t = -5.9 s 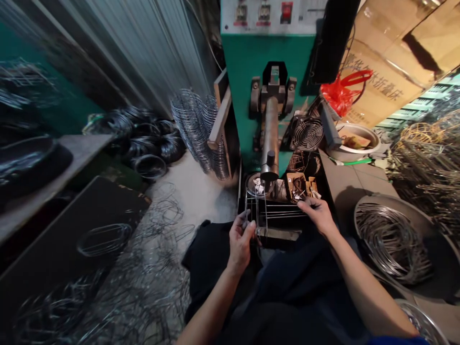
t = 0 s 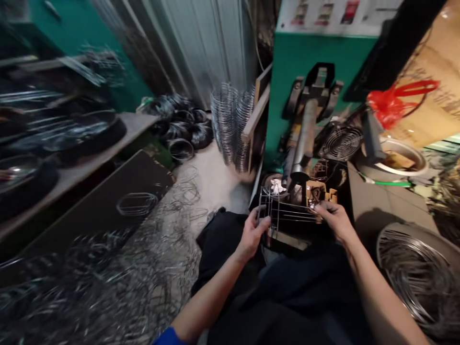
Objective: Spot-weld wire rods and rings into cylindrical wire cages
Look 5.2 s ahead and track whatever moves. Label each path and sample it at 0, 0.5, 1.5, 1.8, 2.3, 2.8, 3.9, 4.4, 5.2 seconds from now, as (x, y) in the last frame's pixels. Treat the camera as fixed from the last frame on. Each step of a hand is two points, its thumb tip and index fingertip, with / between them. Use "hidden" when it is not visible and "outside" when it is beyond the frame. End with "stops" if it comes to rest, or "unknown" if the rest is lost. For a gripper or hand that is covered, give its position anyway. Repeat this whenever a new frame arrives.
cylindrical wire cage: (285, 213) (287, 210) (291, 205) (290, 204) (290, 208) (288, 202) (291, 202) (293, 278) (311, 273)
left hand: (268, 217)/(265, 207) (274, 212)/(268, 201) (278, 205)/(274, 196) (278, 204)/(274, 196) (278, 206)/(274, 199) (277, 199)/(274, 194) (281, 195)/(277, 191) (265, 252)/(267, 252) (297, 235)/(308, 228)
right hand: (314, 206)/(324, 217) (314, 202)/(326, 212) (318, 195)/(331, 205) (318, 194)/(332, 204) (318, 205)/(321, 214) (310, 197)/(317, 207) (313, 194)/(320, 204) (325, 239)/(323, 245) (329, 250)/(324, 237)

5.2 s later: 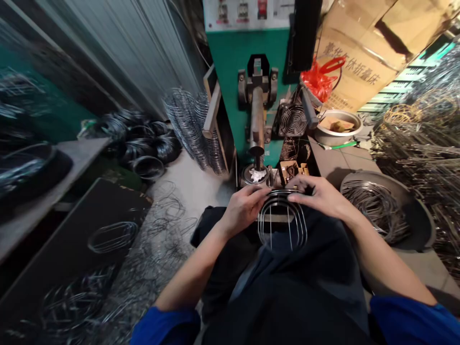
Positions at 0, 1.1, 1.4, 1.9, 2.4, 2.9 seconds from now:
cylindrical wire cage: (282, 220) (282, 239) (273, 235) (268, 228) (269, 221) (269, 221)
left hand: (267, 197)/(274, 190) (261, 204)/(264, 205) (256, 192)/(259, 193) (249, 182)/(251, 187) (247, 176)/(249, 180) (247, 177)/(249, 181)
right hand: (288, 198)/(287, 192) (284, 201)/(281, 198) (279, 192)/(276, 188) (272, 181)/(268, 180) (269, 174)/(265, 175) (270, 174)/(265, 174)

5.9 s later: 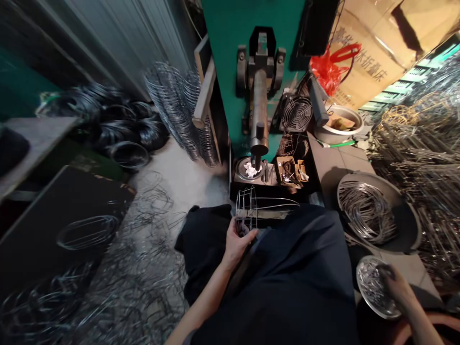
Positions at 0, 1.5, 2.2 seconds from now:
cylindrical wire cage: (259, 209) (242, 193) (239, 184)
left hand: (257, 228)/(244, 222) (244, 213)/(233, 209) (241, 206)/(230, 204)

